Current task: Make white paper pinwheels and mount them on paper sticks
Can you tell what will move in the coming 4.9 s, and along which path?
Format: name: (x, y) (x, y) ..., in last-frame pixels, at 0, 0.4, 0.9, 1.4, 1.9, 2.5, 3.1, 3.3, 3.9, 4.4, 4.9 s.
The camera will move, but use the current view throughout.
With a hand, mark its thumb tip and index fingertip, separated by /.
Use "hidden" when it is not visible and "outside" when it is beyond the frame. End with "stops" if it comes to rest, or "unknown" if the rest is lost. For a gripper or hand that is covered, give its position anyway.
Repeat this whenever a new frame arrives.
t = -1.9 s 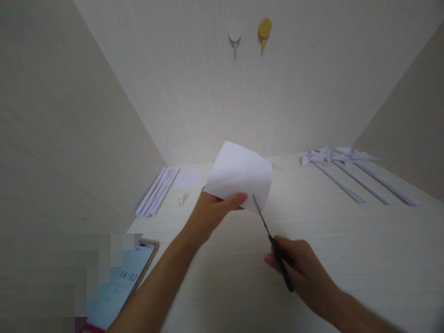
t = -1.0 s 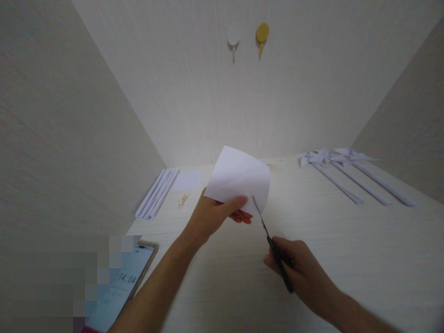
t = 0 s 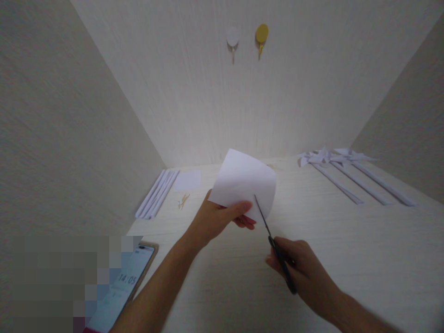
white paper square with diagonal cuts: (245, 183) (249, 187) (249, 187) (249, 187) (249, 186) (233, 200) (218, 185) (218, 171) (240, 173) (245, 176) (245, 176)
black-handled scissors: (273, 244) (274, 243) (274, 243) (273, 242) (274, 242) (264, 253) (268, 246) (271, 244) (268, 249) stops
left hand: (254, 204)/(253, 213) (258, 209)/(255, 219) (258, 209)/(256, 218) (258, 209)/(256, 219) (259, 209)/(256, 213) (226, 208)/(227, 207) (212, 189)/(209, 189) (217, 180)/(212, 183) (243, 190)/(238, 195) (249, 194)/(242, 195) (249, 195)/(243, 196)
right hand: (262, 256)/(279, 270) (261, 257)/(279, 269) (262, 254)/(278, 268) (261, 254)/(278, 268) (262, 252)/(280, 267) (256, 269)/(273, 280) (259, 260)/(272, 269) (260, 256)/(271, 267) (260, 259)/(266, 268) stops

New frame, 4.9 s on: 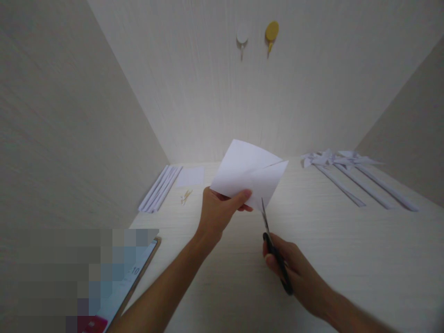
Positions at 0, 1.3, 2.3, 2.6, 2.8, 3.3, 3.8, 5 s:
white paper square with diagonal cuts: (250, 173) (251, 173) (249, 172) (249, 172) (248, 172) (247, 172) (251, 177) (257, 180)
black-handled scissors: (271, 243) (271, 243) (271, 241) (271, 240) (271, 239) (270, 239) (271, 237) (274, 235)
left hand: (254, 191)/(248, 193) (255, 192)/(249, 195) (253, 193)/(247, 195) (252, 192)/(247, 196) (252, 192)/(247, 195) (252, 192)/(246, 194) (256, 196)/(250, 199) (260, 200)/(255, 205)
right hand: (262, 252)/(267, 262) (261, 251)/(268, 261) (260, 254)/(272, 264) (261, 251)/(274, 264) (261, 250)/(273, 263) (261, 250)/(275, 264) (263, 249)/(276, 263) (262, 247)/(277, 260)

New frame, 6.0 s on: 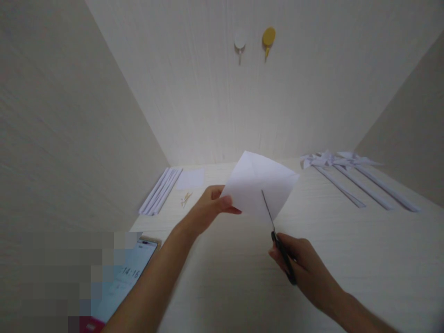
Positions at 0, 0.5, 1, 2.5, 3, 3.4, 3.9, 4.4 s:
white paper square with diagonal cuts: (259, 185) (234, 206) (224, 217) (237, 173) (242, 178) stops
black-handled scissors: (276, 238) (264, 254) (262, 259) (270, 245) stops
left hand: (237, 199)/(246, 200) (227, 198)/(229, 196) (220, 207)/(209, 211) (230, 180)/(228, 191) (236, 185)/(235, 195) stops
right hand: (266, 250)/(280, 263) (257, 272)/(272, 283) (255, 278)/(271, 284) (260, 254)/(271, 267) (261, 255)/(269, 268) (260, 257)/(270, 268) (261, 260)/(271, 270) (260, 258)/(274, 271)

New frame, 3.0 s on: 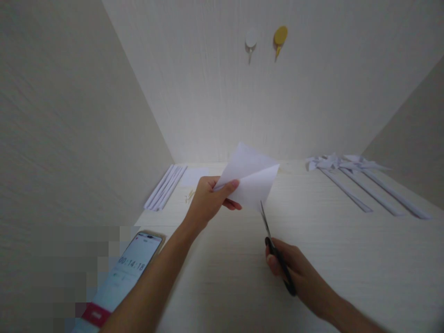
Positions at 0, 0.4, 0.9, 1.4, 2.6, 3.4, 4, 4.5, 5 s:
white paper square with diagonal cuts: (248, 177) (251, 179) (251, 179) (248, 178) (256, 186) (259, 192) (259, 193) (243, 209) (240, 205)
left hand: (242, 183)/(240, 193) (244, 185)/(241, 195) (243, 186)/(240, 195) (242, 185)/(239, 195) (247, 193)/(244, 206) (252, 198)/(249, 210) (250, 200)/(247, 210) (240, 198)/(238, 203) (227, 200)/(211, 210)
right hand: (264, 253)/(272, 267) (263, 255)/(272, 267) (263, 259)/(274, 269) (263, 256)/(276, 270) (262, 256)/(277, 269) (264, 253)/(277, 267) (265, 253)/(277, 267) (261, 265)/(276, 277) (263, 262)/(277, 271)

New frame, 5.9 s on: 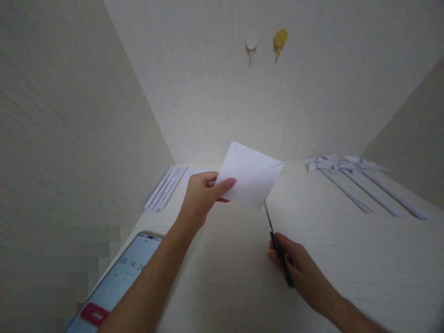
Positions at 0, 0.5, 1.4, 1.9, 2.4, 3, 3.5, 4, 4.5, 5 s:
left hand: (237, 180)/(234, 183) (242, 186)/(240, 187) (241, 185)/(239, 198) stops
right hand: (266, 250)/(273, 259) (267, 252)/(276, 261) (265, 249)/(276, 261) (265, 251)/(275, 266) (263, 254)/(272, 266) (263, 254)/(272, 266) (263, 254)/(271, 266) (263, 254)/(269, 265) (263, 256)/(271, 267) (263, 256)/(275, 268)

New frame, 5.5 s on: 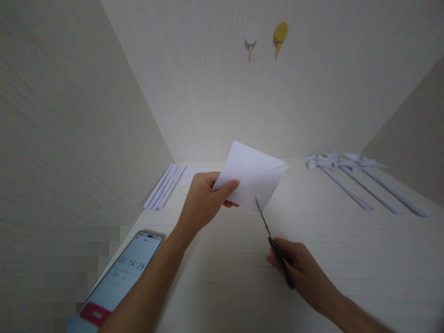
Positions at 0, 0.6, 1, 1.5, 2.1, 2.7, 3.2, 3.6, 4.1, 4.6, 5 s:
white paper square with diagonal cuts: (250, 175) (248, 175) (256, 181) (260, 185) (261, 188) (261, 188) (260, 188) (258, 184) (238, 175) (248, 194) (250, 198)
black-handled scissors: (273, 243) (273, 243) (273, 244) (274, 242) (275, 242) (275, 242) (275, 242) (273, 242) (282, 209) (289, 210) (289, 211)
left hand: (240, 183)/(238, 192) (238, 183)/(238, 193) (244, 189)/(243, 199) (247, 193)/(246, 204) (248, 196)/(248, 206) (249, 195)/(247, 205) (247, 195)/(247, 206) (246, 193)/(245, 203) (232, 181)/(231, 188) (244, 198)/(243, 204) (245, 205)/(245, 209)
right hand: (262, 255)/(278, 268) (263, 256)/(280, 268) (263, 254)/(276, 267) (264, 254)/(275, 267) (265, 253)/(277, 266) (265, 252)/(276, 266) (265, 251)/(276, 265) (263, 253)/(276, 266) (288, 222)/(291, 220) (297, 216)/(295, 213) (296, 215)/(292, 213)

